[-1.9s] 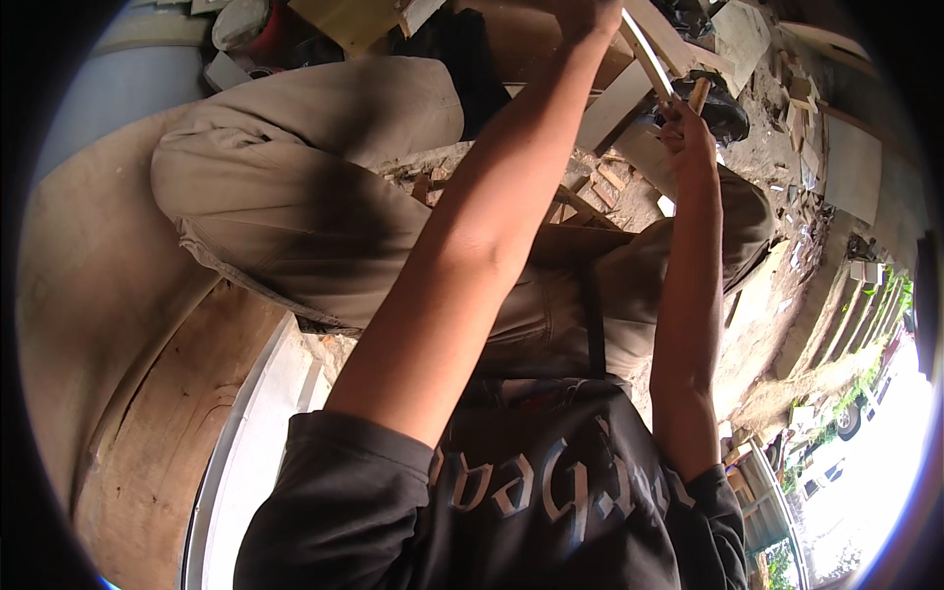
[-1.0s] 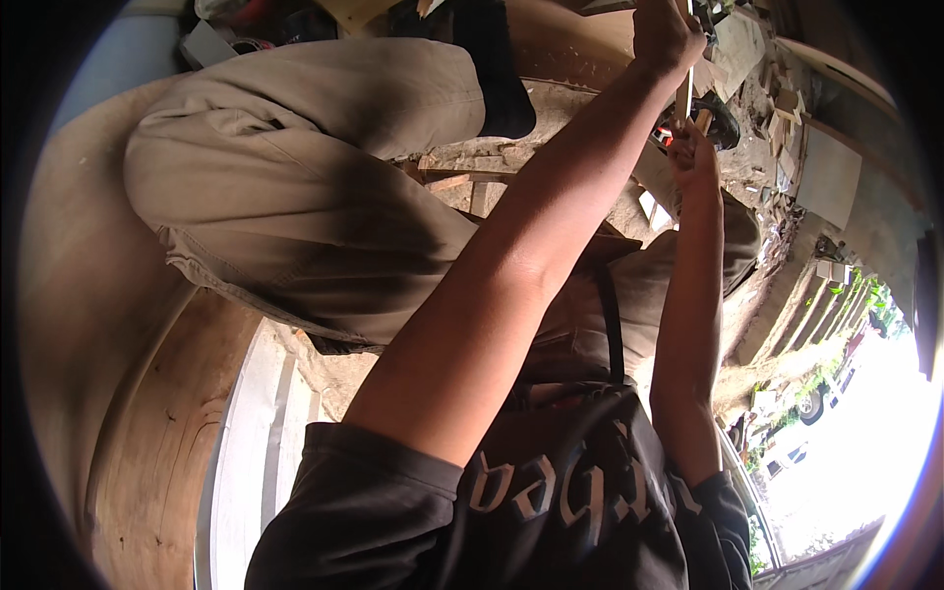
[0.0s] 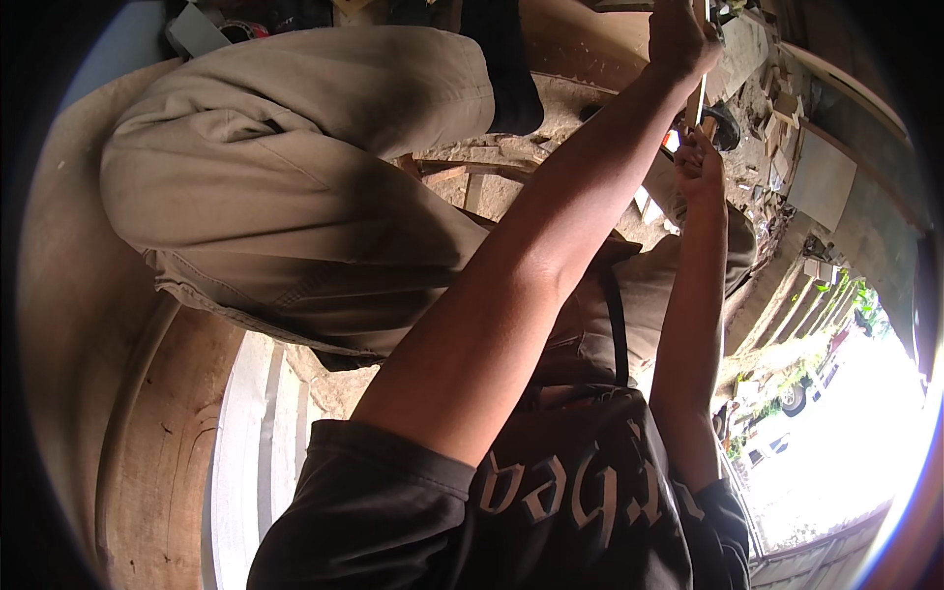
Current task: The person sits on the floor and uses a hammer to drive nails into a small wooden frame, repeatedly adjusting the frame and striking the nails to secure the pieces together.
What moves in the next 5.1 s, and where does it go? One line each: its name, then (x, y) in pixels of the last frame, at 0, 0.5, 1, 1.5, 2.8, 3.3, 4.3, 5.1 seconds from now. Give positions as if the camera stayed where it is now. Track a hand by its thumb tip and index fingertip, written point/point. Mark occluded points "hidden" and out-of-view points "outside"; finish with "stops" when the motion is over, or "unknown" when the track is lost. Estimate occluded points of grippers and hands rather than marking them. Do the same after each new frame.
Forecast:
claw hammer with wooden handle: (706, 130) (711, 130) (715, 128) (719, 114) (665, 169) (708, 151) (725, 187) (694, 117)
white wooden slat: (704, 59) (700, 59) (678, 42) (622, 6) (617, 21) (619, 16) (608, 27) (612, 17)
left hand: (706, 19)/outside (694, 14)/outside (664, 16)/(656, 6) (631, 16)/(600, 7) (630, 36)/(611, 30) outside outside outside
right hand: (697, 128)/(691, 130) (694, 125)/(688, 125) (690, 123)/(678, 129) (685, 113)/(679, 129) (657, 208)/(632, 213) (673, 168)/(661, 182) (683, 171)/(669, 177) (672, 145)/(654, 163)

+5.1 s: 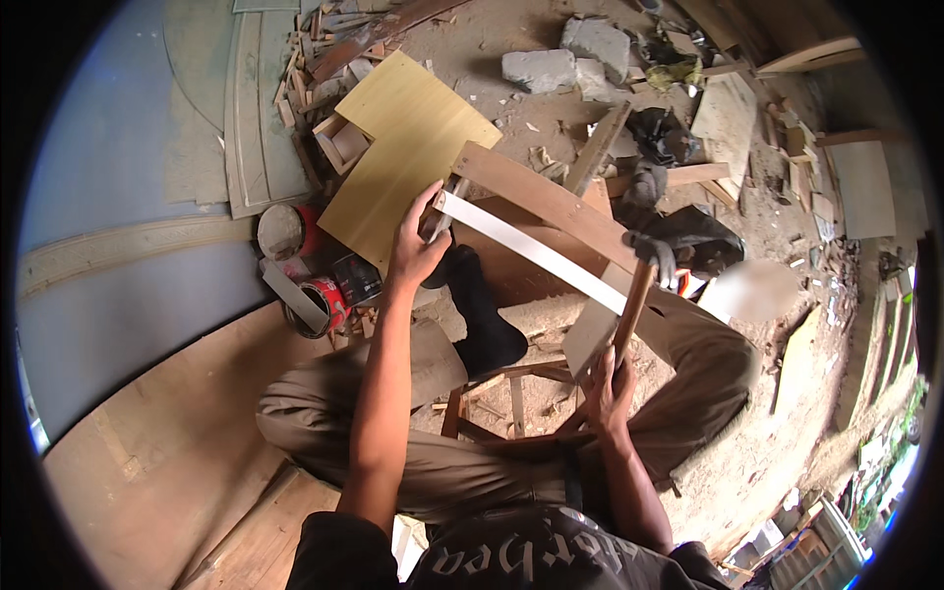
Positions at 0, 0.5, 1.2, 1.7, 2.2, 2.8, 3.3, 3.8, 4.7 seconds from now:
claw hammer with wooden handle: (634, 302) (668, 318) (657, 321) (656, 291) (513, 170) (523, 157) (526, 134) (540, 130) (541, 135)
white wooden slat: (534, 251) (540, 242) (553, 221) (573, 212) (538, 176) (552, 189) (566, 186) (582, 201) (583, 206)
small wooden frame: (549, 209) (549, 209) (549, 209) (549, 209) (549, 209) (525, 186) (528, 170) (538, 184) (538, 186)
left hand: (449, 230)/(442, 188) (444, 206)/(444, 176) (454, 166)/(460, 162) (460, 163)/(463, 160) (460, 156)/(457, 152) (465, 195)/(470, 182) (460, 188)/(479, 167) (475, 187)/(481, 182) (476, 187)/(480, 184)
right hand: (610, 346)/(603, 364) (636, 354)/(625, 368) (639, 352)/(628, 368) (615, 333)/(633, 336) (526, 226)/(544, 201) (532, 216)/(553, 201) (540, 201)/(560, 195) (558, 197)/(574, 187) (562, 202)/(574, 191)

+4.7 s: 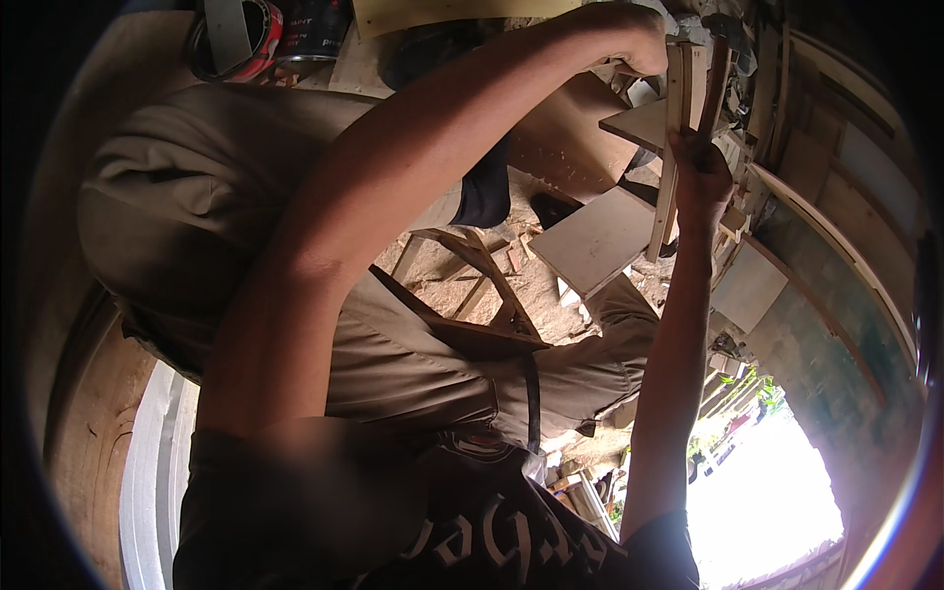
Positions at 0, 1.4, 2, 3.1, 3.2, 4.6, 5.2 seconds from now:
claw hammer with wooden handle: (712, 88) (716, 83) (716, 87) (693, 84) (695, 92) (638, 68) (689, 259)
white wooden slat: (670, 147) (675, 149) (675, 151) (665, 142) (666, 153) (619, 84) (599, 140)
small wooden frame: (690, 115) (694, 108) (694, 110) (679, 113) (680, 120) (658, 138) (658, 138)
left hand: (639, 56)/(628, 53) (633, 53)/(631, 50) (634, 54)/(628, 51) (626, 52)/(625, 48) (627, 56)/(624, 51) (611, 37)/(620, 24) (593, 20)/(589, 7)
right hand: (674, 135)/(680, 135) (679, 135)/(689, 131) (679, 138)/(689, 133) (664, 128)/(681, 127) (666, 134)/(683, 134) (606, 116)/(634, 114) (645, 251)/(642, 264)

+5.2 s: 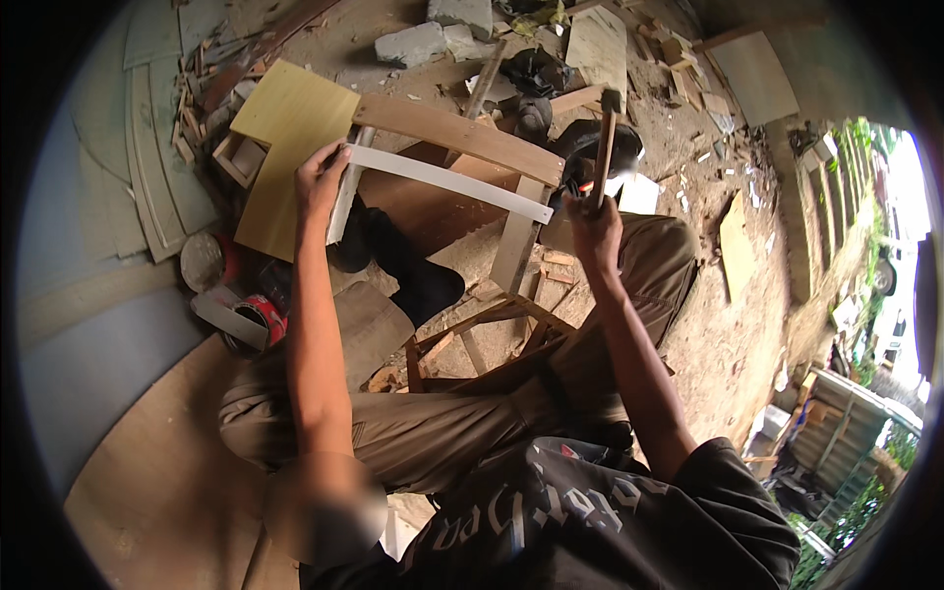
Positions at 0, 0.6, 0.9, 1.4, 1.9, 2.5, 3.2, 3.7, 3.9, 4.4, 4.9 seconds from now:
claw hammer with wooden handle: (603, 155) (579, 185) (580, 188) (569, 183) (569, 187) (573, 196) (560, 192) (575, 180) (542, 169) (378, 155) (381, 146)
white wooden slat: (451, 180) (444, 181) (442, 182) (438, 182) (443, 186) (440, 196) (440, 189) (447, 174) (449, 175) (450, 175) (478, 178)
left hand: (346, 150)/(342, 141) (332, 151)/(325, 151) (328, 153)/(323, 153) (325, 154)/(321, 154) (330, 156)/(332, 159) (331, 168)/(330, 174) (333, 163)/(323, 173) (426, 190)/(395, 150) (418, 202)/(395, 152) (409, 201)/(394, 155) (405, 206)/(396, 160)
right hand: (564, 196)/(580, 203) (537, 206)/(544, 216) (536, 206)/(542, 217) (532, 209)/(540, 218) (538, 211)/(541, 220) (545, 221)/(550, 229) (536, 215)/(537, 227) (558, 203)/(551, 224) (534, 214)/(528, 225) (413, 200)/(430, 197) (413, 190)/(428, 192)

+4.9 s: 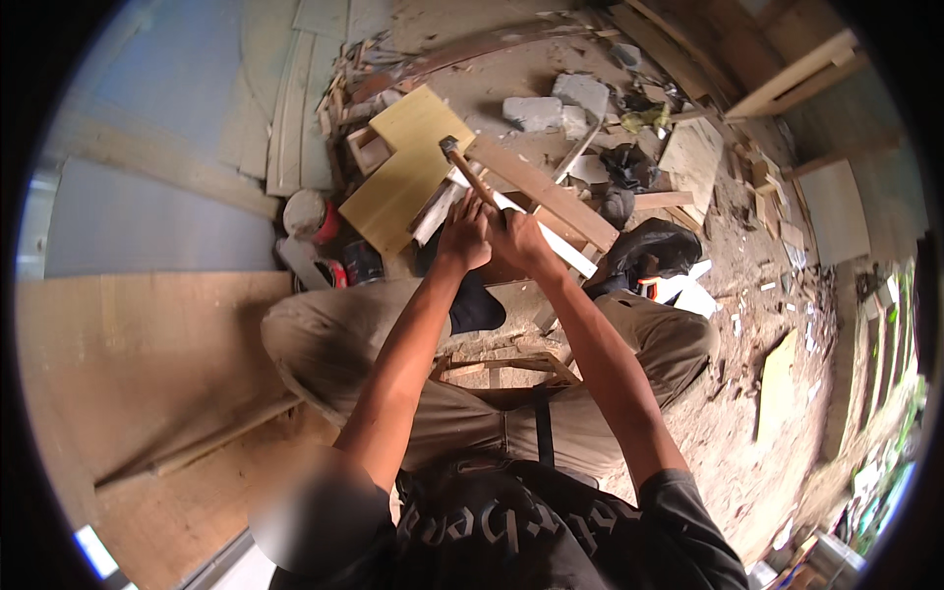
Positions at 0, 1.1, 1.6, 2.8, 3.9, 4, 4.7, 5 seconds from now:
claw hammer with wooden handle: (472, 180) (670, 306) (672, 303) (651, 312) (651, 312) (651, 312) hidden hidden
white wooden slat: (543, 235) (521, 223) stops
small nail: hidden hidden hidden hidden (632, 253) (624, 248) (588, 253) (587, 256)
left hand: (479, 239)/(483, 200) (536, 225)/(519, 223) (588, 218)/(580, 195) (584, 226)/(580, 212) (582, 220)/(583, 209) (579, 219)/(582, 206) (572, 247)/(579, 239) (573, 267)/(578, 256)
right hand: (485, 221)/(497, 228) (652, 301)/(653, 313) (648, 304)/(646, 313) (633, 281)/(644, 281) (638, 254)/(638, 254) (632, 251)/(634, 249) (593, 262)/(594, 253) (597, 264)/(598, 255)

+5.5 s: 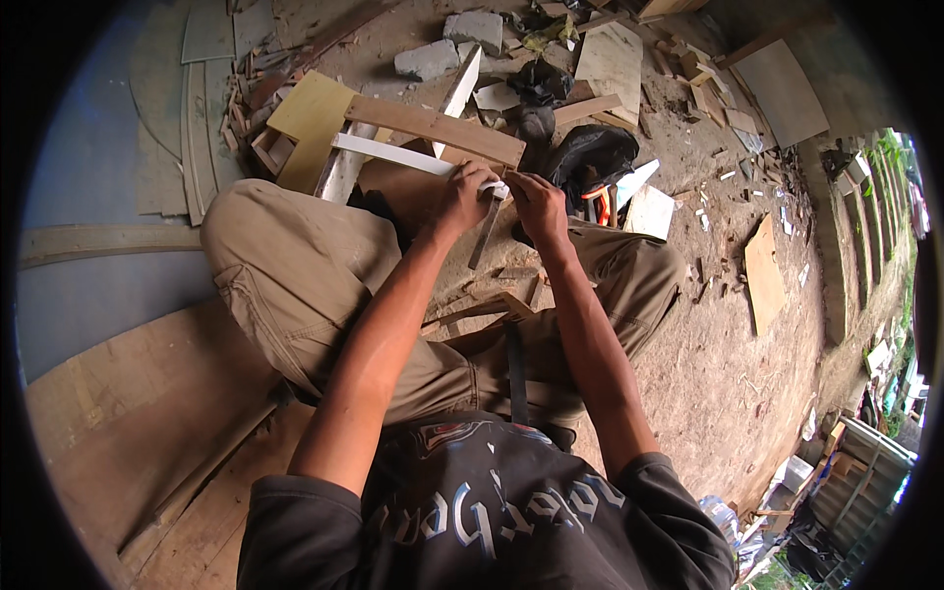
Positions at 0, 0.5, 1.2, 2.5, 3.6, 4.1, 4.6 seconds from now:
claw hammer with wooden handle: hidden hidden hidden hidden (611, 214) (609, 210) (668, 167)
left hand: (492, 190)/(495, 178) (494, 192)/(495, 182) (495, 191)/(496, 180) (500, 184)/(502, 177) (489, 201)/(487, 196) (499, 200)/(497, 195) (500, 191)/(495, 189)

